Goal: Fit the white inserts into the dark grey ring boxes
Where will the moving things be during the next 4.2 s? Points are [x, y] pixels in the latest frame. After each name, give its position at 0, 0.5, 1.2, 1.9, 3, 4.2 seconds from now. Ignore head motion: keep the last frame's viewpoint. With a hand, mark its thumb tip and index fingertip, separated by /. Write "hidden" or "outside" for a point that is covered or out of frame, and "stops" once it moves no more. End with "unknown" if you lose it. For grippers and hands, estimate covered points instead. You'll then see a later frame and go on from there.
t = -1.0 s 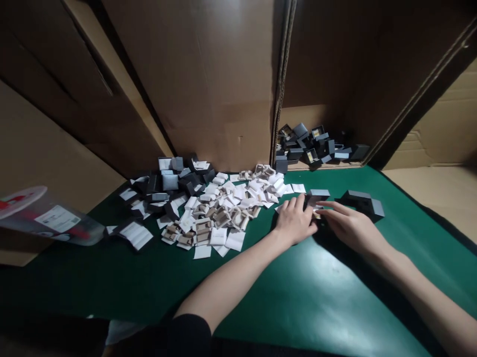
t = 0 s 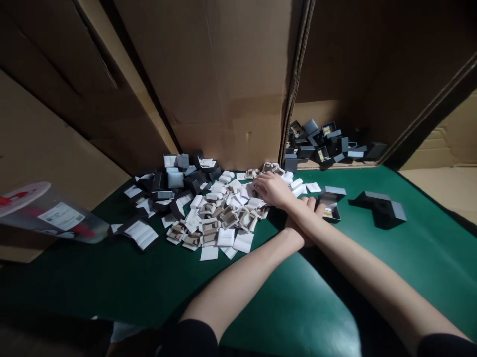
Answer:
white ring cushion insert: hidden hidden hidden [258, 188] [254, 188] [363, 226]
left hand: [324, 224]/[320, 207] [325, 221]/[320, 207] [325, 223]/[320, 207] [325, 222]/[321, 207] [326, 221]/[322, 206] [320, 214]/[324, 210]
right hand: [260, 187]/[254, 187] [260, 183]/[252, 176] [255, 191]/[256, 182] [262, 187]/[252, 185] [254, 195]/[247, 181] [375, 233]/[370, 207]

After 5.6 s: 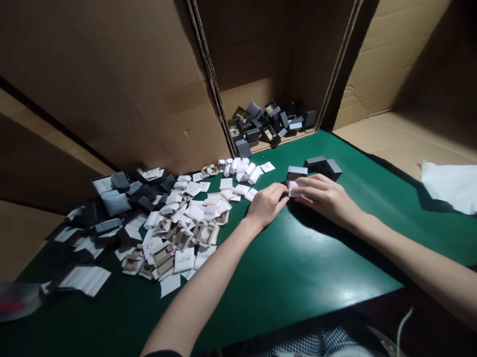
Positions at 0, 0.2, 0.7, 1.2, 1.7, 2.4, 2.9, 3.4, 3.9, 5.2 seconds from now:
left hand: [287, 197]/[290, 193] [288, 196]/[289, 195] [289, 192]/[290, 190] [290, 195]/[287, 193] [290, 194]/[290, 195] [292, 193]/[291, 196] [295, 195]/[291, 198] [290, 197]/[292, 195] [292, 196]/[298, 195] [300, 205]/[305, 191]
right hand: [299, 198]/[292, 194] [297, 197]/[289, 192] [306, 189]/[291, 184] [300, 190]/[295, 186] [303, 190]/[298, 189] [299, 192]/[297, 192] [300, 192]/[298, 194] [302, 191]/[301, 194] [302, 191]/[304, 193] [301, 194]/[293, 193]

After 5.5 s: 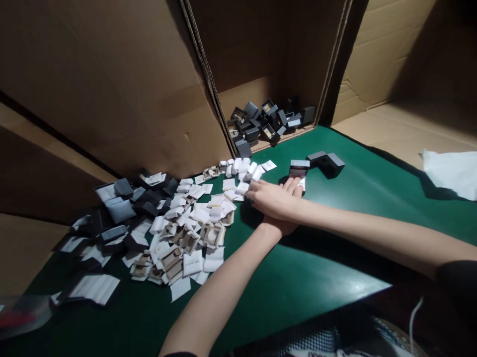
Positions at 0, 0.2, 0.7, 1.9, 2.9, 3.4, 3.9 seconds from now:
dark grey ring box: [299, 174] [294, 172] [294, 172] [290, 176] stops
white lid liner insert: hidden hidden hidden hidden hidden [240, 190] [308, 165]
right hand: [273, 192]/[266, 186] [231, 204]/[228, 205] [258, 202]/[247, 195] [250, 204]/[241, 200] unknown

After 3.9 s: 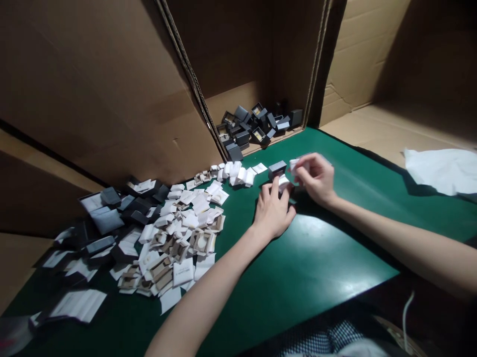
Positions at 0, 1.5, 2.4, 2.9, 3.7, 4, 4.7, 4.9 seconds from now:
dark grey ring box: [279, 176] [277, 187] [281, 187] [281, 188] [288, 190] [289, 193] [239, 177] [175, 174]
white ring cushion insert: [284, 182] [281, 190] [283, 192] [284, 193] [291, 195] [291, 198] [240, 191] [183, 184]
white lid liner insert: [295, 168] [284, 174] [282, 181] [281, 183] [285, 184] [287, 185] [237, 178] [173, 176]
left hand: [293, 206]/[291, 187] [291, 198]/[272, 168] [294, 201]/[275, 169] [295, 203]/[274, 169] [302, 206]/[288, 183] [284, 189]/[280, 181] [225, 173]/[234, 163] [167, 171]/[165, 164]
right hand: [296, 166]/[298, 166] [286, 174]/[283, 164] [289, 179]/[282, 174] [287, 177]/[288, 177] [287, 179]/[284, 174] [285, 185]/[279, 172] [289, 182]/[282, 175] [292, 175]/[288, 171]

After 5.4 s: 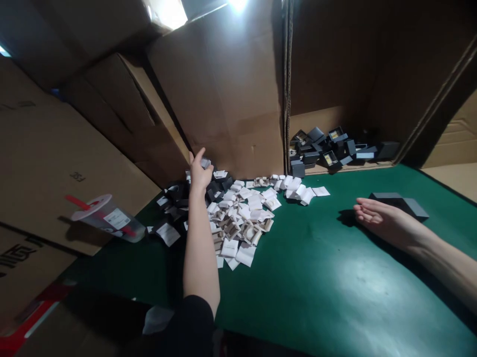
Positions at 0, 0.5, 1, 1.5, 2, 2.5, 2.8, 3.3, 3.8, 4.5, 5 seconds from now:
dark grey ring box: [206, 167] [239, 188] [238, 187] [183, 159] [198, 167] [201, 170] [203, 168] [202, 165] [208, 165] stops
dark grey ring box: [400, 205] [400, 205] [400, 205] [400, 205] [400, 205] [400, 205] [400, 205] [400, 205] [392, 199] [369, 197] [355, 200]
white ring cushion insert: hidden hidden hidden hidden hidden hidden hidden hidden hidden [339, 205] [361, 218]
left hand: [211, 167]/[204, 149] [223, 174]/[220, 164] [234, 195]/[240, 182] [194, 163]/[176, 155] [202, 167]/[188, 168] [205, 176]/[196, 170] [206, 173]/[195, 164] [207, 166]/[200, 155] [282, 203]/[282, 187] [317, 215]/[317, 207] [340, 230]/[336, 223]
right hand: [359, 205]/[357, 200] [360, 206]/[355, 201] [359, 208]/[355, 201] [360, 206]/[355, 202] [358, 208]/[354, 205] [358, 213]/[353, 212] [359, 213]/[353, 213] [368, 209]/[360, 208] [388, 198]/[405, 184] [373, 196]/[376, 193] [364, 204]/[360, 205]

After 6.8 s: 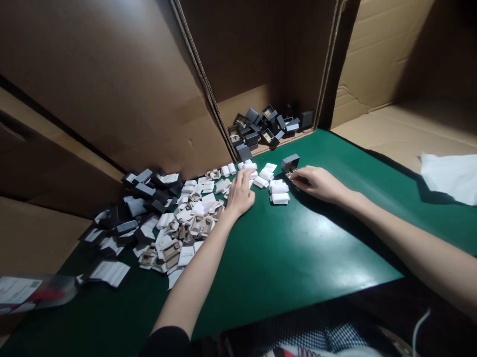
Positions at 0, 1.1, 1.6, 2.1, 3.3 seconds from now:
dark grey ring box: [291, 167] [281, 176] [284, 179] stops
white ring cushion insert: [279, 193] [279, 193] [279, 193] [279, 193] [267, 200]
white lid liner insert: [248, 174] [251, 170] [278, 177] [282, 177] [291, 168]
left hand: [247, 190]/[252, 171] [246, 174]/[248, 173] [276, 178]/[274, 181] [275, 178]/[275, 181] [265, 188]/[270, 186]
right hand: [295, 182]/[291, 182] [288, 188]/[279, 187] [292, 176]/[288, 181] [288, 182]/[293, 175] [290, 174]/[296, 177]

